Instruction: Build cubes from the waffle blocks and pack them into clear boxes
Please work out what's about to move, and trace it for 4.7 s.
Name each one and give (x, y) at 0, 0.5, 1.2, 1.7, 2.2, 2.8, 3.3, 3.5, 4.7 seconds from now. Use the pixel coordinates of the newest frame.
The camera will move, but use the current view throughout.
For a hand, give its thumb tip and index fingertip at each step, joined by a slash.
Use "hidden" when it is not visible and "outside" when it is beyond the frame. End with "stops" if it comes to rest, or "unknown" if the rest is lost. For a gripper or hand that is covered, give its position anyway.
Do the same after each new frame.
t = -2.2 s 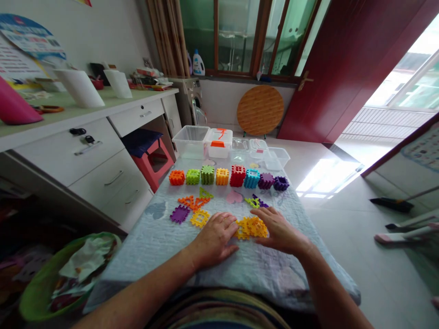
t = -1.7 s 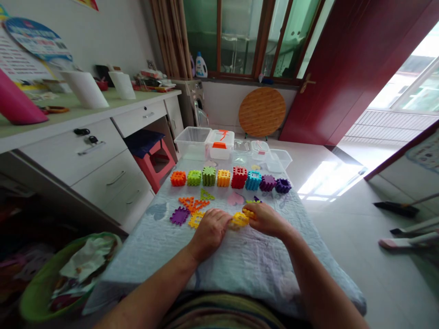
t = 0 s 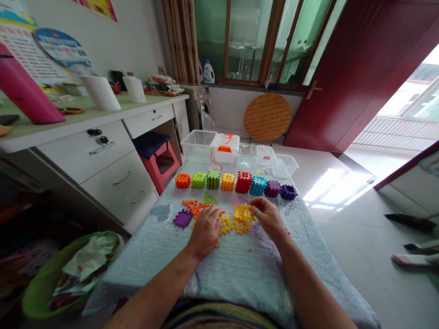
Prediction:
yellow lattice waffle square: (244, 214) (241, 215) (243, 206) (234, 217) (226, 224) (226, 224) (229, 226) (230, 219) (230, 176)
yellow waffle square: (225, 224) (225, 224) (225, 224) (225, 224) (225, 224) (225, 224) (231, 230) (231, 223) (231, 177)
left hand: (219, 219)/(226, 213) (210, 216)/(220, 206) (228, 227)/(225, 212) (231, 232)/(226, 211) (232, 233)/(228, 218) (230, 233)/(227, 213) (229, 234)/(230, 224) (226, 225)/(230, 213) (228, 185)/(232, 176)
right hand: (251, 208)/(251, 206) (242, 220)/(241, 213) (248, 209)/(243, 208) (239, 216)/(238, 211) (237, 219)/(233, 219) (260, 205)/(256, 205) stops

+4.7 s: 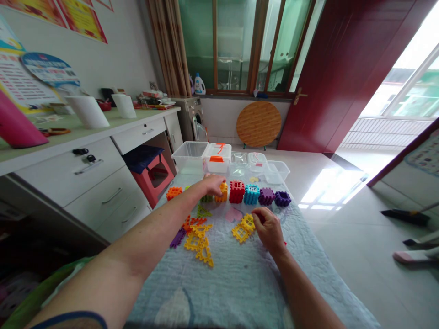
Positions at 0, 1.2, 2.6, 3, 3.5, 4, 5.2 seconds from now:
yellow waffle square: (241, 232) (246, 232) (232, 227) (232, 228) (231, 230) (233, 232) (220, 185)
yellow waffle square: (249, 222) (251, 217) (234, 221) (232, 224) (231, 226) (233, 228) (220, 181)
left hand: (221, 196)/(224, 187) (243, 233)/(241, 235) (208, 219)/(214, 210) (188, 227)/(191, 219) (199, 231)/(202, 220) (233, 242)/(233, 225) (217, 192)/(219, 181)
right hand: (255, 215)/(251, 217) (250, 221)/(250, 209) (236, 231)/(233, 215) (234, 234)/(230, 218) (234, 235)/(229, 215) (250, 222)/(246, 206) (252, 221)/(249, 207)

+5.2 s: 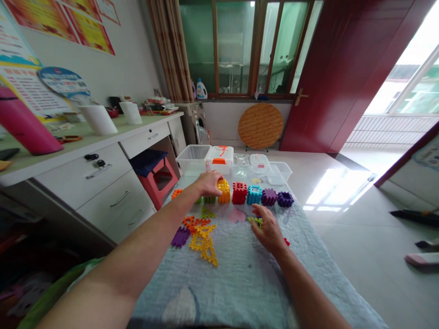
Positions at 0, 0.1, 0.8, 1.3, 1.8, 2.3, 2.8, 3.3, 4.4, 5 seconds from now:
yellow square waffle frame: (198, 242) (198, 242) (198, 242) (198, 242) (198, 242) (197, 246) (215, 239) (231, 232) (222, 192) (225, 182)
left hand: (220, 193)/(222, 182) (220, 192)/(223, 182) (222, 196)/(226, 181) (223, 193)/(228, 178) (187, 236)/(198, 235) (191, 248)/(196, 250) (189, 232)/(194, 232) (227, 226)/(234, 223) (220, 200)/(225, 189) (222, 189)/(227, 182)

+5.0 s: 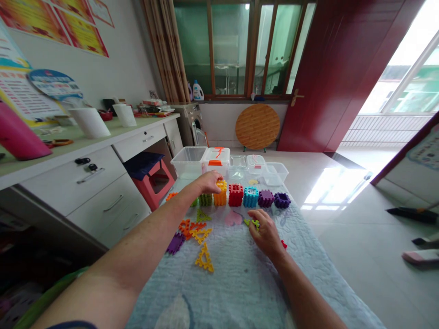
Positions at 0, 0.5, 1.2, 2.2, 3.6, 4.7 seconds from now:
yellow waffle triangle: (204, 260) (204, 260) (204, 260) (204, 260) (230, 248) hidden
green waffle triangle: (203, 217) (203, 217) (203, 217) (207, 218) hidden (244, 218)
green waffle triangle: (251, 223) (251, 223) (251, 223) (248, 224) (237, 238) (244, 232)
orange waffle triangle: (198, 226) (198, 226) (198, 226) (198, 226) (214, 224) (210, 220)
left hand: (217, 191)/(223, 183) (218, 190)/(222, 180) (207, 280)/(209, 236) (197, 225)/(208, 217) (238, 265)/(231, 222) (217, 239)/(224, 235)
right hand: (252, 223)/(246, 215) (253, 223)/(247, 215) (267, 211)/(266, 203) (253, 227)/(246, 220) (242, 239)/(228, 225) (248, 221)/(245, 215)

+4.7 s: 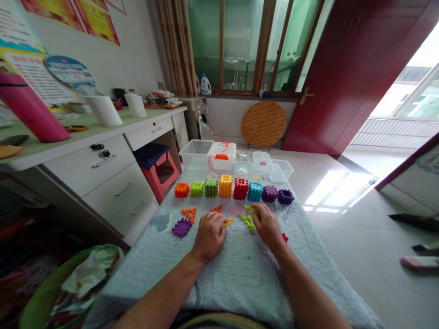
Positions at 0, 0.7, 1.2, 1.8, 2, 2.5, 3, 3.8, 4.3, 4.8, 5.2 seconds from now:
green waffle triangle: (248, 210) (246, 218) (245, 218) (244, 218) (243, 220) (237, 227) (238, 227) (227, 211) (195, 180) stops
green waffle triangle: (248, 223) (249, 221) (248, 222) (247, 222) (245, 221) (241, 228) (240, 229) (230, 212) (197, 183) stops
left hand: (222, 227)/(228, 224) (220, 227)/(226, 225) (220, 227)/(226, 225) (220, 228)/(226, 225) (221, 228)/(227, 224) (232, 233)/(234, 225) (233, 233)/(234, 229) (216, 216)/(219, 215) (188, 187)/(188, 186) (191, 188)/(190, 189) (193, 188)/(191, 189)
right hand: (253, 213)/(249, 207) (247, 223)/(245, 218) (246, 223)/(245, 220) (246, 222)/(245, 221) (247, 225)/(244, 223) (244, 234)/(235, 225) (248, 231)/(239, 222) (255, 217)/(249, 212) (254, 218)/(248, 214) stops

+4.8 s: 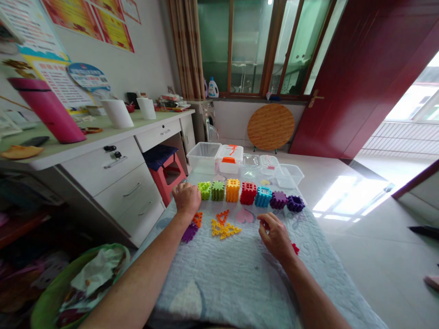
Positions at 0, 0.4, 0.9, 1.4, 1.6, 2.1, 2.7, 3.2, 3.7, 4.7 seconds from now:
solid purple waffle square: (189, 233) (189, 233) (189, 233) (189, 233) (189, 233) (189, 233) (251, 223) (247, 223) (245, 227) (278, 203)
left hand: (198, 191)/(197, 192) (200, 191)/(198, 193) (199, 190)/(199, 193) (200, 192)/(199, 192) (197, 208)/(198, 204) (193, 238)/(197, 228) (248, 217)/(251, 217) (243, 222)/(243, 219) (241, 233)/(241, 217) (212, 219)/(210, 212)
right hand: (262, 225)/(256, 221) (263, 224)/(256, 222) (261, 225)/(256, 223) (262, 225)/(256, 223) (261, 225)/(255, 223) (259, 227)/(253, 225) (246, 234)/(248, 212) (245, 235)/(246, 216) (246, 238)/(243, 219) (279, 211)/(277, 196)

